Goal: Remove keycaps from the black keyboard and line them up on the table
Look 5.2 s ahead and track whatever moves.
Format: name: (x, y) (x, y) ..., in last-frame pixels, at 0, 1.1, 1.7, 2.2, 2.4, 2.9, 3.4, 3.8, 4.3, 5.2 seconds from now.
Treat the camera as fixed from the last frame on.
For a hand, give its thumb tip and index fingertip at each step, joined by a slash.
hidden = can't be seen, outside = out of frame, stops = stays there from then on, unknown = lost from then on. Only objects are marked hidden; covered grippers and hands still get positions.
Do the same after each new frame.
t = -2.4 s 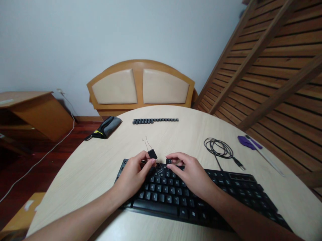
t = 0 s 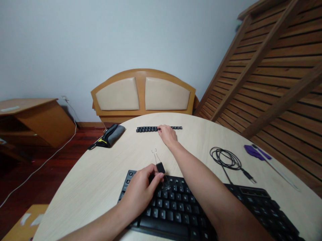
black binder clip with wire handles: (160, 168) (160, 168) (160, 168) (160, 168) (161, 168) (160, 169) (162, 171) (161, 170) (162, 172) (164, 175)
black keyboard: (198, 208) (198, 208) (198, 208) (198, 208) (198, 208) (202, 214) (200, 214) stops
left hand: (162, 173)/(161, 181) (162, 172)/(161, 180) (162, 173)/(160, 181) (163, 173)/(160, 181) (163, 173)/(160, 181) (163, 174)/(160, 182) (165, 176)/(162, 185) (164, 175)/(164, 183) (165, 175)/(165, 184) (166, 179)/(167, 187)
right hand: (159, 131)/(158, 129) (158, 131)/(156, 129) (157, 132)/(158, 128) (162, 138)/(160, 129) (169, 151)/(168, 147) (179, 215)/(169, 181) (169, 211)/(166, 183) (172, 201)/(168, 185) (173, 191)/(169, 187) (173, 189)/(169, 188)

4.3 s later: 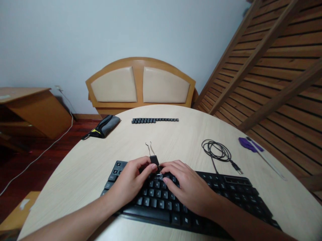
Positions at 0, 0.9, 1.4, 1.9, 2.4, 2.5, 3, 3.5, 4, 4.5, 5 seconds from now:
black binder clip with wire handles: (154, 161) (156, 164) (159, 168) (157, 166) (157, 164) (156, 162) (155, 162) (153, 159) stops
left hand: (157, 164)/(157, 172) (158, 168)/(159, 175) (160, 172)/(159, 179) (159, 171)/(158, 177) (159, 167)/(157, 175) (159, 167)/(157, 174) (158, 166)/(157, 173) stops
right hand: (165, 178)/(161, 175) (165, 177)/(161, 176) (165, 178)/(161, 176) (165, 179)/(160, 176) (163, 179)/(160, 176) (163, 179)/(160, 176) (163, 179)/(161, 175) (163, 178)/(161, 172) (165, 177)/(161, 169) (166, 175)/(163, 169) (164, 180)/(161, 174)

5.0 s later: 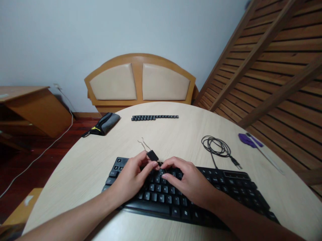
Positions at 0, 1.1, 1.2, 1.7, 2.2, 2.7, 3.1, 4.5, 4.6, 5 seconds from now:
black keycap: (163, 171) (165, 167) (166, 164) (168, 153) (164, 119) (160, 119) (159, 118) stops
right hand: (164, 175)/(161, 169) (165, 169)/(162, 165) (167, 166)/(163, 160) (168, 155)/(166, 150) (165, 121)/(164, 118) (158, 121)/(160, 118) (160, 120)/(158, 118) (157, 120)/(155, 116) stops

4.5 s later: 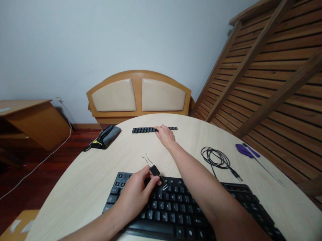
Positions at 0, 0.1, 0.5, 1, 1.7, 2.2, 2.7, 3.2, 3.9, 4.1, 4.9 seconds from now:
black binder clip with wire handles: (154, 171) (154, 171) (154, 171) (154, 171) (155, 170) (155, 171) (154, 171) (154, 170) (155, 171) (156, 172) (158, 176)
right hand: (156, 132)/(154, 128) (156, 132)/(154, 129) (156, 133)/(154, 129) (156, 133)/(155, 128) (155, 132)/(156, 128) (155, 132)/(156, 129) (157, 133)/(156, 127) (166, 156)/(164, 152) (167, 216)/(162, 181) (167, 213)/(162, 183) (168, 208)/(165, 188)

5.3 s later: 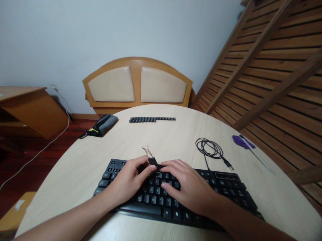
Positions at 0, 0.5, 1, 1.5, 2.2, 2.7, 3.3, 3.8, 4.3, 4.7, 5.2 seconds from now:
right hand: (165, 185)/(159, 173) (165, 184)/(159, 174) (165, 184)/(160, 173) (165, 185)/(161, 175) (163, 179)/(160, 174) (162, 178)/(160, 174) (161, 183)/(162, 176) (160, 183)/(162, 178) (161, 186)/(162, 178) (161, 186)/(160, 180) (162, 181)/(161, 177)

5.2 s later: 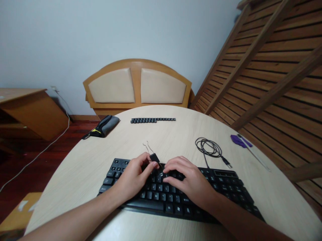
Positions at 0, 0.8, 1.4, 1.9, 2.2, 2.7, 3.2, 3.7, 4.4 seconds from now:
black keyboard: (180, 191) (180, 191) (180, 191) (180, 191) (180, 191) (180, 191) (176, 191) (170, 193) (169, 191)
black keycap: (165, 175) (164, 120) (159, 121) stops
right hand: (164, 178)/(163, 174) (164, 123)/(164, 121) (161, 123)/(159, 121) (160, 122)/(158, 120) (159, 122)/(158, 119) (164, 133)/(162, 122) (171, 187)/(166, 165) (162, 192)/(160, 170) (163, 188)/(162, 174)

